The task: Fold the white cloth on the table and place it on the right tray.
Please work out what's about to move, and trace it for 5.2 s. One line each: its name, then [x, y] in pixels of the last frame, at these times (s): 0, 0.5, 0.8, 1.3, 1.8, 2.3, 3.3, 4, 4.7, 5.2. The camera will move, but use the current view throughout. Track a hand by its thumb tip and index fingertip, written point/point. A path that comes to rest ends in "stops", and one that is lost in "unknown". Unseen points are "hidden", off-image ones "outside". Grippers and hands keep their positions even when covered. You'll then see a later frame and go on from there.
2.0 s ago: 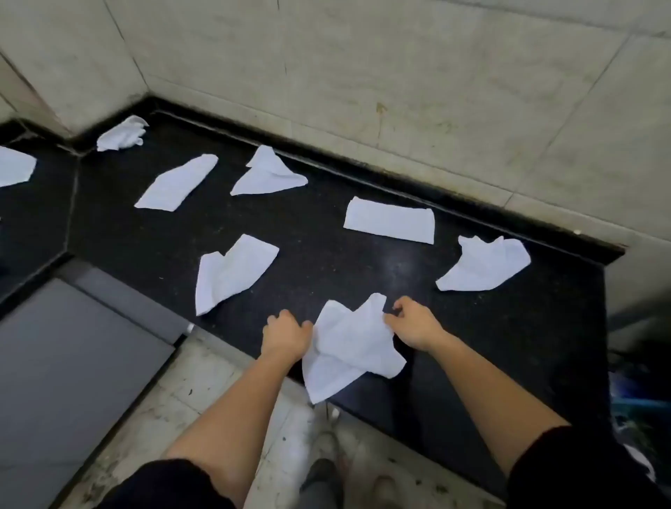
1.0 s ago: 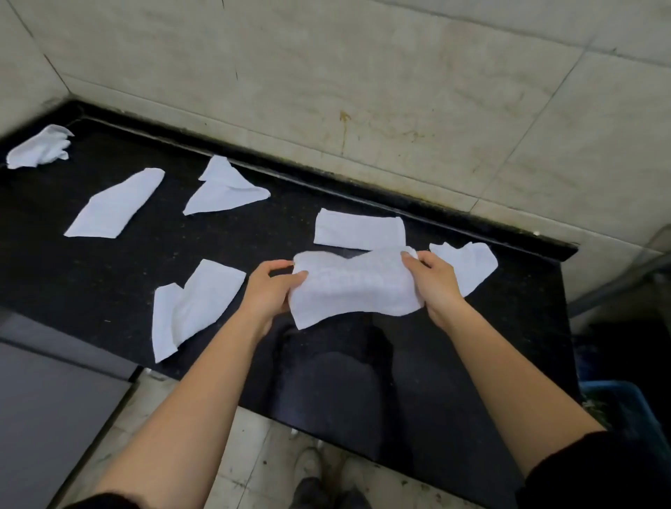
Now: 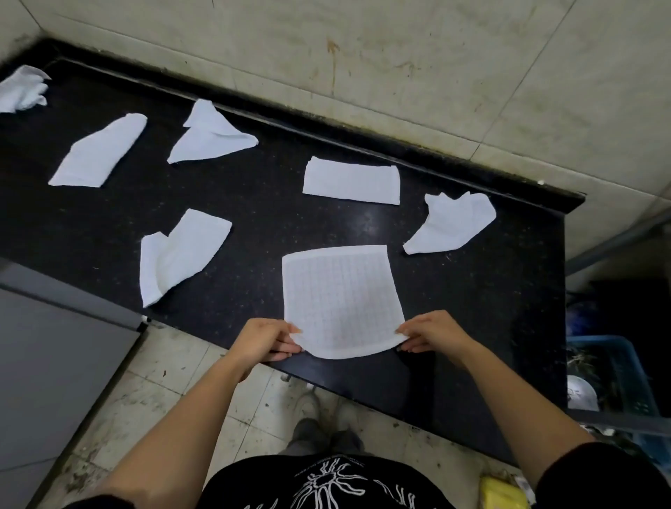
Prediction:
white square cloth: [341, 300] [339, 277] [337, 273] [337, 264] [336, 264] [336, 260] [334, 265] [303, 264] stops
left hand: [290, 332]/[300, 332] [290, 299]/[290, 307] [287, 271]/[285, 283] [286, 253]/[283, 265] [281, 251]/[279, 262] [294, 253]/[281, 245] [299, 280]/[278, 256] [271, 244]/[286, 263] [282, 263]/[280, 267] [289, 282]/[270, 266]
right hand: [403, 332]/[397, 333] [395, 296]/[398, 296] [383, 267]/[390, 277] [381, 235]/[385, 247] [381, 236]/[388, 250] [378, 233]/[389, 241] [371, 265]/[383, 266] [293, 270]/[292, 266] [313, 283]/[323, 275] [321, 271]/[333, 265]

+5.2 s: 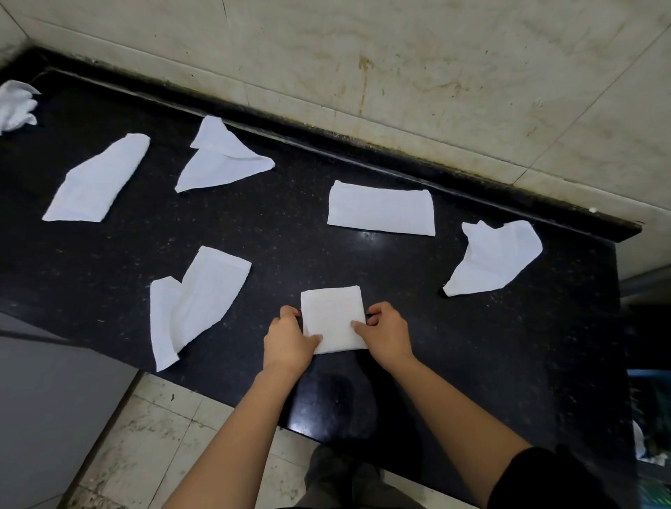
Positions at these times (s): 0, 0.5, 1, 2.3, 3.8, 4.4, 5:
white square cloth: [333, 319] [337, 320] [382, 309] outside outside outside outside
left hand: [319, 334]/[297, 314] [305, 341]/[307, 330] [363, 306]/[392, 346] outside outside outside [436, 277]/[432, 275]
right hand: [355, 321]/[367, 312] [363, 329]/[365, 316] [418, 316]/[413, 298] outside outside outside [506, 275]/[515, 279]

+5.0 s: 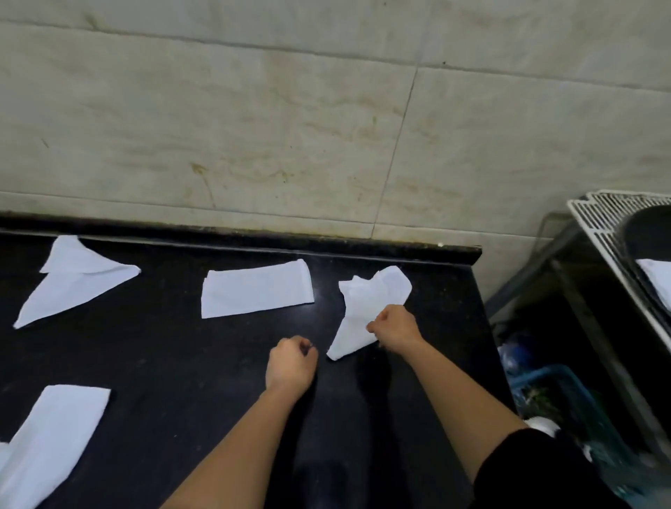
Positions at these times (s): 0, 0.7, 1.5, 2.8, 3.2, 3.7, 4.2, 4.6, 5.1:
white square cloth: [365, 309] [366, 307] [322, 417] [295, 430] [295, 435] [291, 424] [287, 404] [286, 388] [286, 386]
left hand: [311, 346]/[311, 344] [352, 296]/[347, 305] [268, 384]/[275, 388] [233, 498]/[218, 458] outside/[258, 499] [242, 494]/[246, 503] [227, 418]/[216, 459] [221, 380]/[228, 402] [229, 374]/[224, 387]
right hand: [372, 327]/[379, 329] [378, 292]/[383, 297] [337, 355]/[341, 356] [354, 414]/[365, 404] [358, 460]/[367, 459] [360, 436]/[352, 431] [339, 399]/[358, 409] [332, 354]/[345, 371] [330, 351]/[339, 366]

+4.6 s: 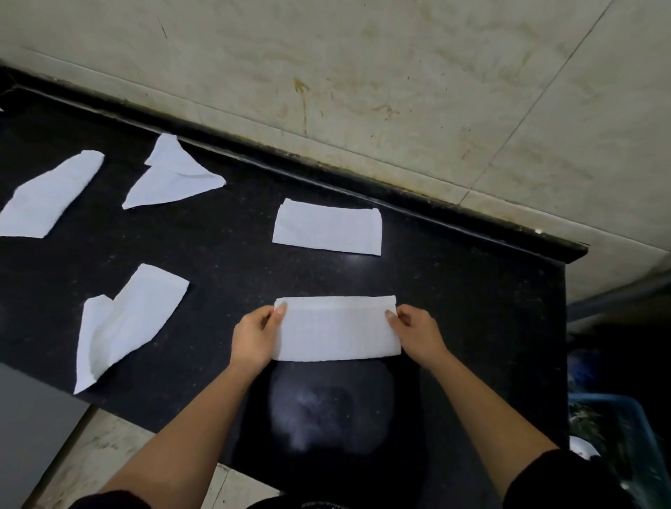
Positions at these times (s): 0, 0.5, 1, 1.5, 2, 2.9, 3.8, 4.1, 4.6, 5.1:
white square cloth: [337, 329] [336, 327] [334, 324] [333, 325] [332, 329] [310, 339] [295, 339] stops
left hand: [281, 303]/[283, 325] [288, 300]/[281, 310] [280, 308]/[275, 316] [297, 335]/[282, 307] [292, 349]/[276, 311] [280, 344]/[278, 326] [275, 328]/[280, 333] [272, 331]/[266, 332] [272, 337]/[267, 327] [282, 359]/[271, 329]
right hand: [388, 312]/[396, 331] [386, 308]/[390, 325] [387, 306]/[390, 318] [372, 340]/[379, 340] [389, 329]/[401, 330] [328, 323]/[339, 326] [324, 345]/[315, 337] [320, 340]/[314, 335] [316, 330]/[312, 310] [317, 349]/[333, 327]

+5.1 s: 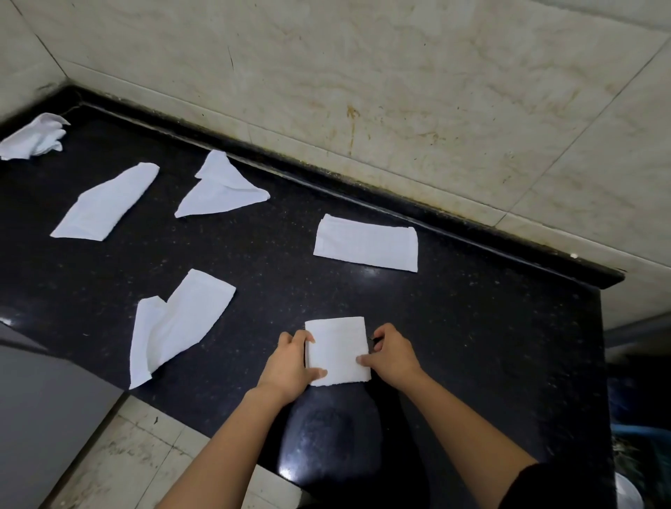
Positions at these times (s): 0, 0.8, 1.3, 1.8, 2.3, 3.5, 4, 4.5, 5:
white square cloth: [338, 351] [380, 338] outside outside outside outside outside hidden hidden
left hand: [324, 368]/[312, 338] [359, 324]/[378, 358] [616, 296]/[605, 283] outside outside outside [498, 300]/[491, 283] [242, 300]/[250, 288] [125, 331]/[112, 322]
right hand: [358, 359]/[372, 338] [392, 330]/[389, 317] outside outside outside outside [561, 309]/[565, 300] [302, 310]/[307, 305] [165, 303]/[184, 313]

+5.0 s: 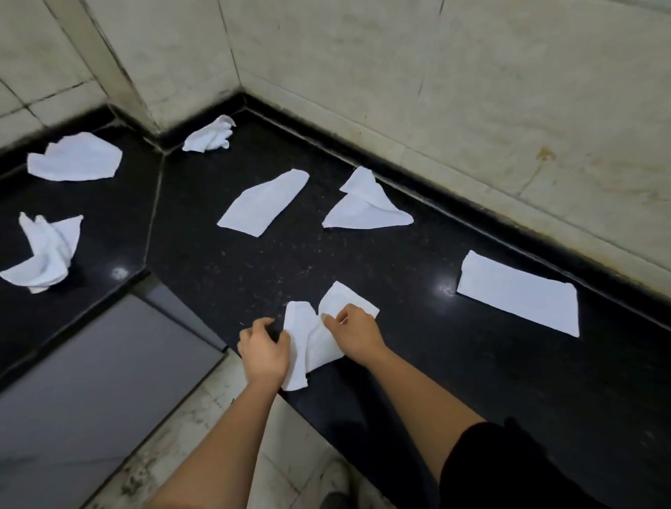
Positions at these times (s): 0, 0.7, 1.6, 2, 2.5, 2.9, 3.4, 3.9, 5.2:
white square cloth: [316, 336] [342, 338] [398, 317] [392, 365] [395, 367] [399, 350] [395, 339] [393, 337] [393, 333]
left hand: [282, 332]/[268, 319] [318, 327]/[320, 302] [366, 305]/[363, 296] [340, 379]/[318, 359] [339, 398]/[346, 396] [345, 388]/[353, 384] [349, 314]/[347, 332] [346, 304]/[342, 318] [349, 344]/[343, 354]
right hand: [324, 314]/[337, 328] [367, 328]/[362, 334] [456, 315]/[450, 309] [440, 403]/[455, 406] [469, 423]/[459, 417] [473, 398]/[469, 392] [456, 335]/[462, 342] [452, 319]/[453, 330] [452, 356]/[460, 364]

